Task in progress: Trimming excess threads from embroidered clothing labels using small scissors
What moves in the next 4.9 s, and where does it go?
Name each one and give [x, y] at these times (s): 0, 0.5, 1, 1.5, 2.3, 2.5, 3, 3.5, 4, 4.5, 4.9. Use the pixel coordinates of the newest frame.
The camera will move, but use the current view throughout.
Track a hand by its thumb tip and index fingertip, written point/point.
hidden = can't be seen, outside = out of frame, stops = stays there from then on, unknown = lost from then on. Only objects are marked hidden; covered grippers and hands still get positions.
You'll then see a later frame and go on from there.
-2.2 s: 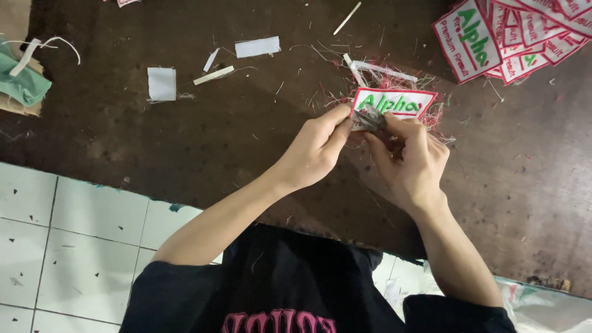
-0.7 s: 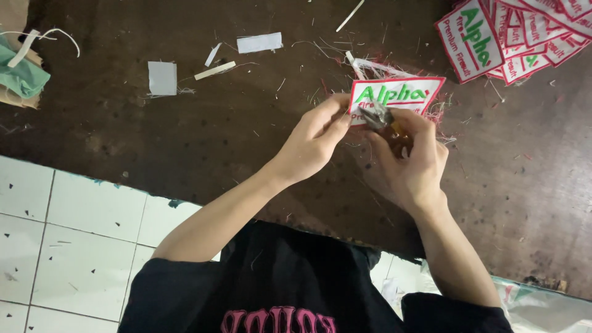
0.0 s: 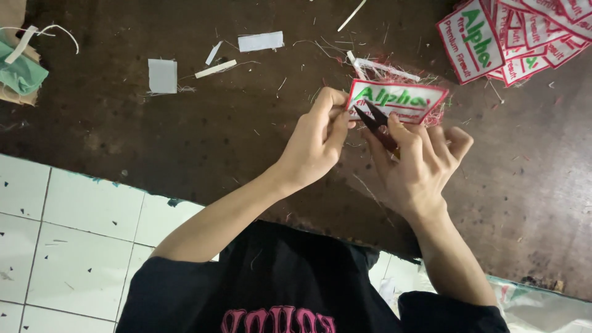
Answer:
white Alpha label with red border: [394, 103] [394, 101] [389, 97] [393, 101] [398, 111] [443, 95] [389, 104] [382, 103] [383, 112] [380, 105] [382, 106]
small thread snips: [381, 130] [387, 127] [389, 125] [380, 129] [460, 116] [506, 116] [450, 113] [396, 122] [402, 116] [391, 124] [389, 126]
left hand: [347, 116]/[354, 109] [352, 117]/[362, 114] [344, 108]/[358, 107] [343, 112]/[357, 115] [361, 126]/[361, 123] [326, 84]/[333, 100] [345, 109]/[357, 114] [351, 111]/[361, 121] [353, 110]/[365, 118] [352, 107]/[366, 111] [354, 111]/[368, 114]
right hand: [365, 130]/[392, 119] [366, 136]/[396, 119] [375, 135]/[396, 116] [369, 134]/[384, 119] [428, 109]/[430, 127] [474, 100]/[478, 134] [423, 113]/[460, 98] [376, 123]/[406, 109] [410, 122]/[401, 115] [376, 128]/[401, 115] [374, 132]/[399, 117]

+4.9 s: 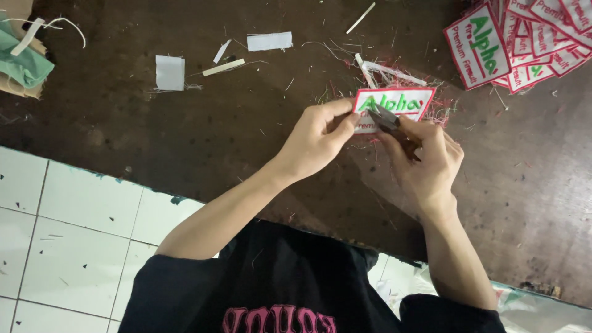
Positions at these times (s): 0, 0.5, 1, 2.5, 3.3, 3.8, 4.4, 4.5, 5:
white Alpha label with red border: [391, 110] [388, 112] [384, 126] [385, 116] [384, 110] [380, 108] [380, 110] [378, 108] [380, 121]
small thread snips: [396, 130] [400, 126] [410, 139] [397, 127] [389, 132] [396, 130] [402, 124] [405, 122] [423, 111]
left hand: [363, 114]/[376, 117] [358, 117]/[374, 114] [361, 134]/[379, 123] [358, 125]/[371, 107] [362, 119]/[370, 104] [358, 119]/[365, 104] [357, 122]/[367, 123] [361, 117]/[373, 118] [365, 127]/[376, 131]
right hand: [381, 135]/[406, 121] [385, 131]/[408, 120] [399, 141]/[402, 127] [386, 132]/[407, 118] [375, 135]/[398, 124] [378, 131]/[406, 125] [393, 129]/[411, 117] [390, 128]/[416, 118] [439, 118]/[418, 117]

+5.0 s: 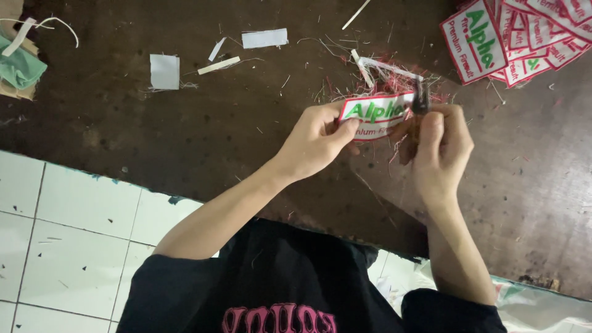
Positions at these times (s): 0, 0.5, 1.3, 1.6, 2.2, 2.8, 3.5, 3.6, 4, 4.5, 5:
white Alpha label with red border: [377, 117] [368, 117] [363, 131] [362, 128] [365, 128] [362, 134] [383, 149] [377, 136] [365, 108] [355, 114] [357, 114]
small thread snips: [421, 106] [411, 122] [409, 133] [419, 130] [410, 131] [397, 139] [427, 137] [475, 123] [444, 122] [424, 127] [423, 127]
left hand: [363, 123]/[374, 127] [353, 116]/[372, 110] [344, 124]/[366, 124] [343, 122]/[362, 121] [349, 122]/[358, 119] [352, 113]/[348, 127] [370, 133]/[368, 141] [358, 119]/[364, 129] [349, 104]/[349, 99] [340, 103]/[334, 109] [346, 106]/[341, 108]
right hand: [437, 113]/[415, 112] [398, 124]/[419, 113] [399, 138]/[412, 127] [407, 135]/[425, 125] [397, 133]/[420, 124] [378, 142]/[398, 129] [406, 128]/[410, 137] [457, 116]/[465, 140] [425, 119]/[436, 116] [408, 127]/[421, 123] [406, 130]/[426, 125]

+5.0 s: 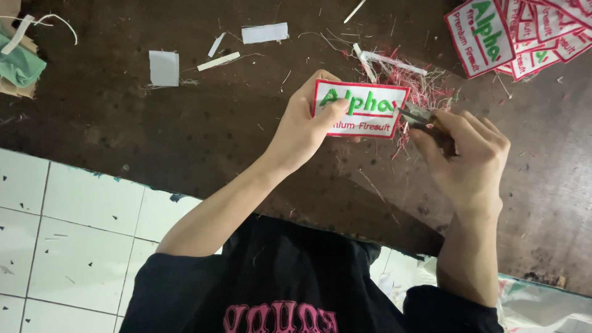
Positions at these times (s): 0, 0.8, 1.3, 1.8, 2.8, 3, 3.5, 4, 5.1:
white Alpha label with red border: [359, 110] [365, 120] [376, 109] [380, 93] [387, 89] [390, 91] [371, 91] [370, 88] [386, 122]
small thread snips: [427, 123] [417, 128] [419, 125] [395, 129] [390, 130] [392, 130] [401, 128] [395, 127] [449, 108]
left hand: [347, 102]/[343, 104] [364, 123]/[384, 110] [352, 107]/[376, 111] [350, 103]/[365, 88] [354, 117]/[364, 115] [357, 115]/[369, 112] [353, 108]/[355, 98] [355, 110]/[360, 98] [368, 127]/[374, 129]
right hand: [410, 126]/[430, 121] [402, 134]/[415, 132] [416, 134]/[411, 126] [375, 135]/[398, 122] [371, 135]/[388, 128] [372, 138]/[391, 129] [383, 135]/[403, 127] [376, 133]/[395, 125] [445, 122]/[427, 100]

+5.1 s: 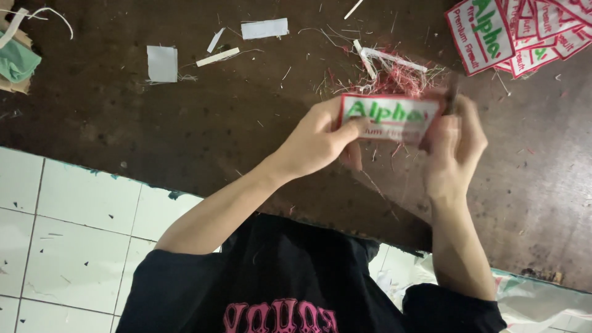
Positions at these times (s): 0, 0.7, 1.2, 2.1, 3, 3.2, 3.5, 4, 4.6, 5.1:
white Alpha label with red border: [387, 118] [397, 119] [386, 81] [393, 83] [399, 82] [406, 87] [409, 87] [394, 78] [387, 97] [375, 109]
small thread snips: [450, 104] [452, 113] [393, 132] [391, 134] [372, 151] [386, 145] [398, 134] [362, 176] [450, 110] [416, 123]
left hand: [369, 123]/[375, 126] [365, 116]/[382, 118] [350, 90]/[368, 73] [349, 96]/[363, 77] [371, 113]/[387, 78] [369, 115]/[389, 79] [368, 115]/[391, 80] [356, 103]/[370, 87] [369, 122]/[380, 86] [372, 127]/[387, 103]
right hand: [446, 118]/[428, 97] [430, 112]/[441, 142] [379, 140]/[400, 124] [371, 142]/[395, 122] [374, 142]/[370, 122] [370, 129]/[379, 137] [376, 125]/[374, 130] [365, 163]/[358, 165] [414, 103]/[415, 102] [402, 106]/[413, 107]

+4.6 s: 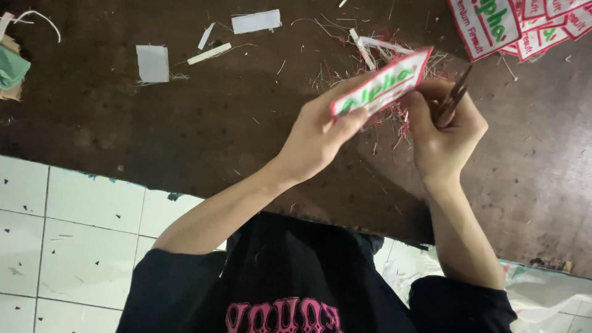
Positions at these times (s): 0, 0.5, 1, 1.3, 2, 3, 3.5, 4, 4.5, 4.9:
white Alpha label with red border: [384, 89] [373, 102] [367, 100] [361, 100] [349, 84] [345, 83] [347, 85] [346, 83] stops
small thread snips: [452, 100] [416, 114] [425, 123] [423, 130] [418, 104] [404, 107] [404, 112] [405, 119] [395, 123] [401, 119]
left hand: [366, 116]/[377, 78] [369, 121]/[385, 95] [359, 109]/[377, 101] [354, 102]/[373, 97] [357, 91]/[365, 93] [357, 102]/[363, 95] [362, 102]/[364, 89] [362, 103]/[364, 89] [359, 99]/[362, 87] [344, 90]/[362, 79]
right hand: [413, 94]/[415, 93] [401, 97]/[412, 98] [405, 112]/[408, 115] [401, 116]/[404, 107] [398, 109]/[420, 96] [385, 115]/[406, 104] [386, 118]/[407, 107] [388, 120]/[404, 115] [376, 125]/[399, 117] [376, 124]/[409, 129]

